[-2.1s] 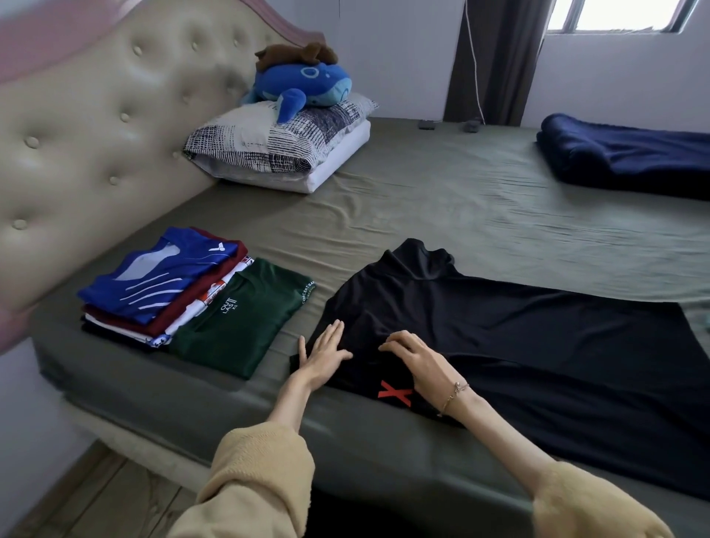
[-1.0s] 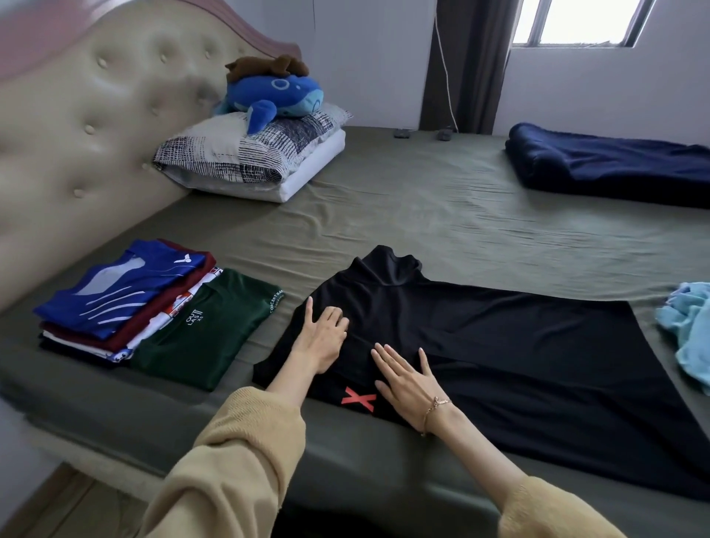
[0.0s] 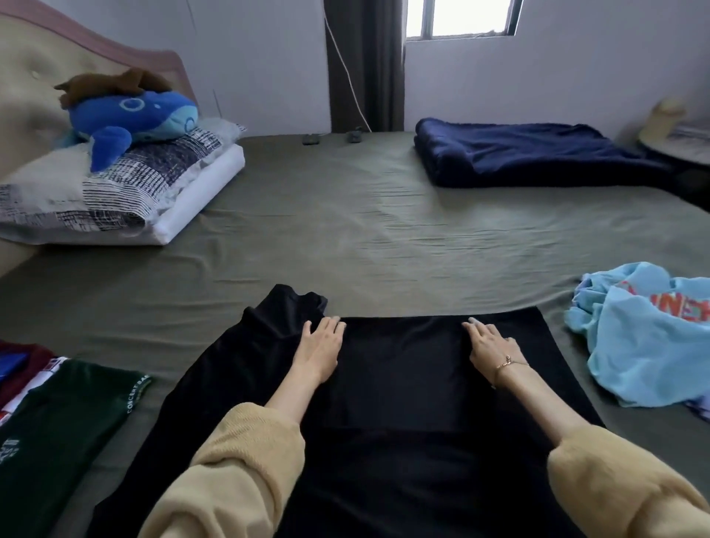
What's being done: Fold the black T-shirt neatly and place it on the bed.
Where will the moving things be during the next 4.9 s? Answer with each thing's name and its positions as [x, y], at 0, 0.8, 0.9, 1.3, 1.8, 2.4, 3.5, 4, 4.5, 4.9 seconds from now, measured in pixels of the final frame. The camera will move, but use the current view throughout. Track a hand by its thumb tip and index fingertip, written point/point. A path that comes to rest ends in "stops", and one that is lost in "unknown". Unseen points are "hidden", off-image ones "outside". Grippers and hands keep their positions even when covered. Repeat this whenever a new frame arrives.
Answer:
black T-shirt with red lettering: [383, 416] [382, 435] [383, 438] [385, 443] [374, 446] [379, 446] [378, 443] [371, 453] stops
left hand: [328, 344]/[341, 314] [293, 368]/[309, 350] [294, 375]/[309, 359] [293, 399]/[309, 374] [293, 418]/[297, 399] [407, 415]/[397, 378] [190, 420]/[212, 435] [188, 402]/[215, 419] [199, 440]/[184, 435] [190, 439]/[213, 425]
right hand: [474, 349]/[464, 318] [550, 406]/[525, 380] [537, 396]/[522, 377] [578, 401]/[551, 382] [588, 423]/[567, 408] [499, 422]/[510, 383] [267, 376]/[293, 368] [225, 446]/[203, 443] [249, 473]/[236, 445] [237, 415]/[242, 408]

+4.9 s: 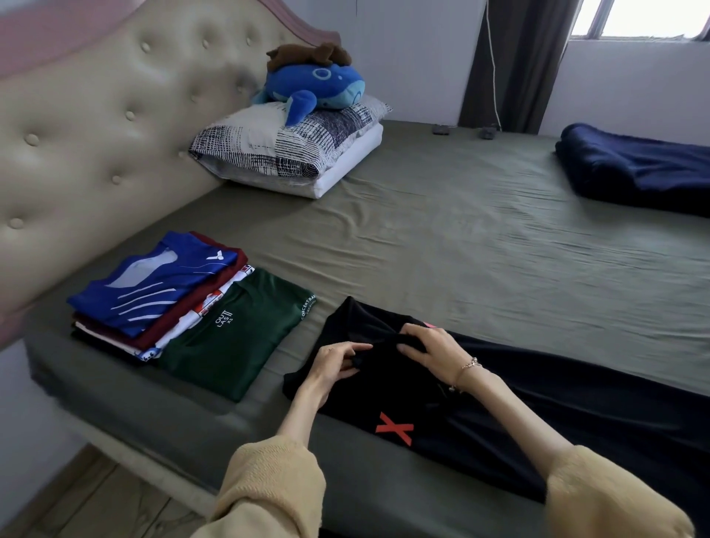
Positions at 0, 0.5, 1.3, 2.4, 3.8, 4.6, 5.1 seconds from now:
black T-shirt with red lettering: [510, 413] [503, 411] [506, 416] [507, 414] [491, 409] [422, 379] [417, 381]
left hand: [351, 352]/[372, 347] [361, 345]/[359, 350] [361, 344]/[360, 350] [528, 401]/[537, 374] [494, 357]/[491, 341] [329, 322]/[354, 348] [345, 345]/[339, 334]
right hand: [396, 344]/[397, 341] [405, 351]/[413, 315] [446, 353]/[445, 332] outside [699, 416]/outside [357, 321]/[383, 316] [385, 341]/[384, 325]

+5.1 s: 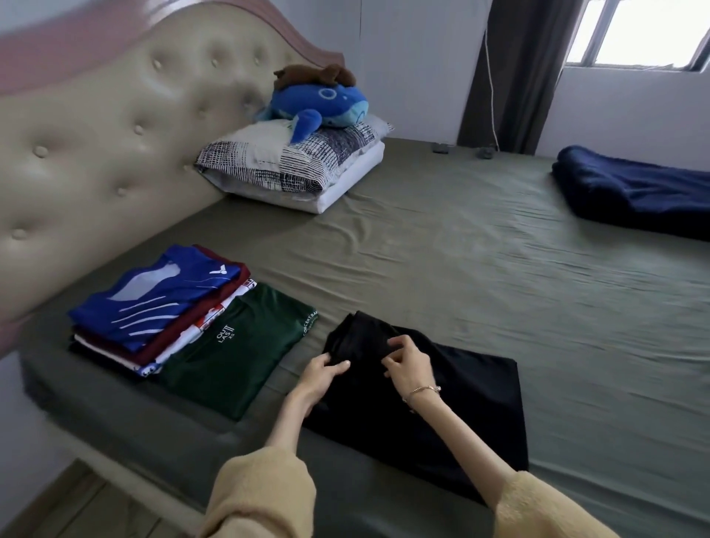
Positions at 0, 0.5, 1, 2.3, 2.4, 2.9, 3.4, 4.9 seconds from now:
black T-shirt with red lettering: [419, 402] [414, 404] [424, 406] [555, 466] [541, 456] [523, 445] [520, 445] [513, 431]
left hand: [347, 363]/[341, 352] [347, 351]/[335, 329] [438, 395]/[437, 362] [507, 426]/[522, 435] [494, 414]/[514, 434] [506, 396]/[507, 426] [493, 413]/[486, 417] [472, 418]/[486, 423]
right hand: [388, 359]/[387, 344] [495, 391]/[535, 404] [512, 397]/[515, 409] [586, 423]/[604, 415] [556, 421]/[571, 411] [503, 417]/[511, 404] [590, 436]/[608, 423] [609, 456]/[611, 459]

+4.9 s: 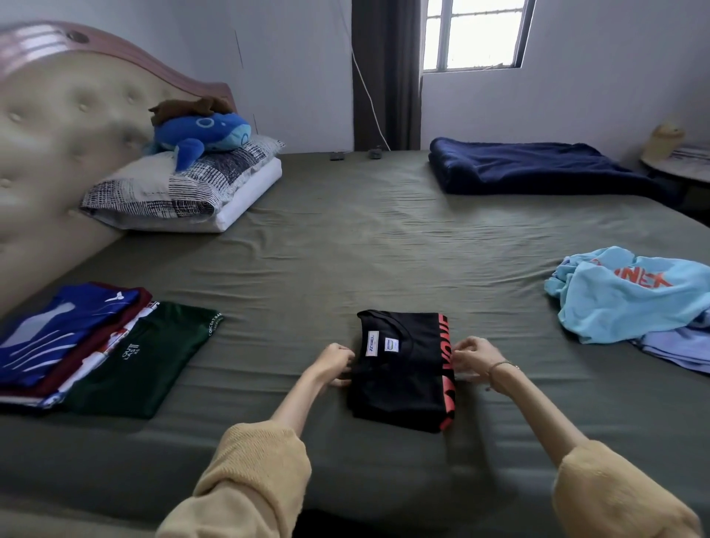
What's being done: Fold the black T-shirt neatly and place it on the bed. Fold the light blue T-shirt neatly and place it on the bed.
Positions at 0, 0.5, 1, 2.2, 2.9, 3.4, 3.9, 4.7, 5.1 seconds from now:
black T-shirt with red lettering: [404, 368] [382, 376] [251, 345] [149, 357] [141, 348] stops
light blue T-shirt: [627, 294] [627, 294] [627, 294] [627, 294] [627, 294] [627, 294] [623, 302] [540, 282] [398, 255]
left hand: [351, 359]/[360, 359] [357, 366]/[366, 373] [210, 344]/[213, 329] [105, 390]/[80, 398] [267, 306]/[250, 302] [504, 301]/[498, 295] [589, 320]/[583, 318] [476, 219]/[486, 221] [388, 185]/[402, 185]
right hand: [448, 356]/[448, 357] [404, 352]/[399, 360] [280, 314]/[266, 315] [185, 340]/[193, 338] [358, 296]/[357, 295] [591, 317]/[593, 312] [607, 336]/[622, 338] [543, 258]/[549, 260] [442, 210]/[455, 187]

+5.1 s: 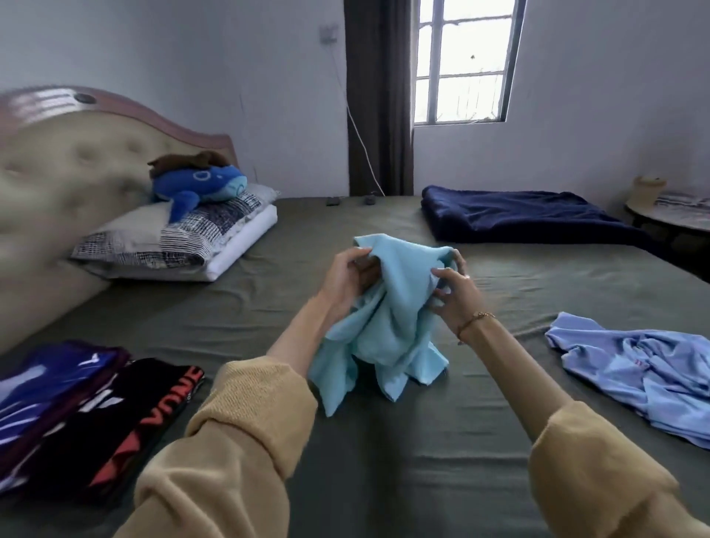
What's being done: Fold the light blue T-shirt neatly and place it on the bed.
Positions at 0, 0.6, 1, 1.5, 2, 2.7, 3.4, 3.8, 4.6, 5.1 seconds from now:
light blue T-shirt: [386, 316] [387, 383] [385, 385] [366, 353] [361, 336] [364, 348] [366, 344] [365, 335] [371, 350] [366, 351]
left hand: [371, 254]/[384, 258] [351, 413]/[347, 376] [344, 368]/[346, 376] [286, 319]/[300, 310] [275, 270]/[288, 257] [301, 300]/[293, 280] [321, 377]/[329, 372] [309, 338]/[303, 351] [295, 375]/[293, 377] [297, 371]/[300, 364]
right hand: [428, 277]/[441, 252] [461, 384]/[455, 372] [405, 396]/[416, 381] [444, 327]/[440, 328] [440, 318]/[452, 299] [426, 320]/[437, 292] [450, 370]/[438, 366] [458, 359]/[451, 355] [488, 386]/[500, 382] [445, 373]/[456, 362]

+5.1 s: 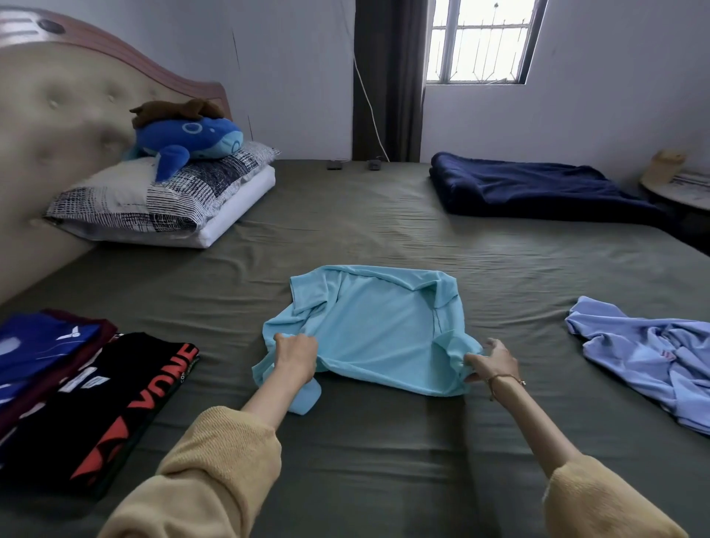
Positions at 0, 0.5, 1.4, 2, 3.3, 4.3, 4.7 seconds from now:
light blue T-shirt: [375, 331] [365, 310] [422, 194] [469, 81] [458, 343] [461, 373] [458, 372]
left hand: [303, 352]/[306, 344] [275, 297]/[286, 294] [273, 120]/[283, 125] [332, 33]/[326, 23] [348, 392]/[357, 384] [305, 415]/[285, 400] [326, 418]/[306, 407]
right hand: [464, 360]/[474, 347] [441, 336]/[442, 332] [572, 145]/[577, 154] [616, 17]/[621, 3] [635, 436]/[635, 440] [503, 445]/[496, 436] [357, 455]/[375, 449]

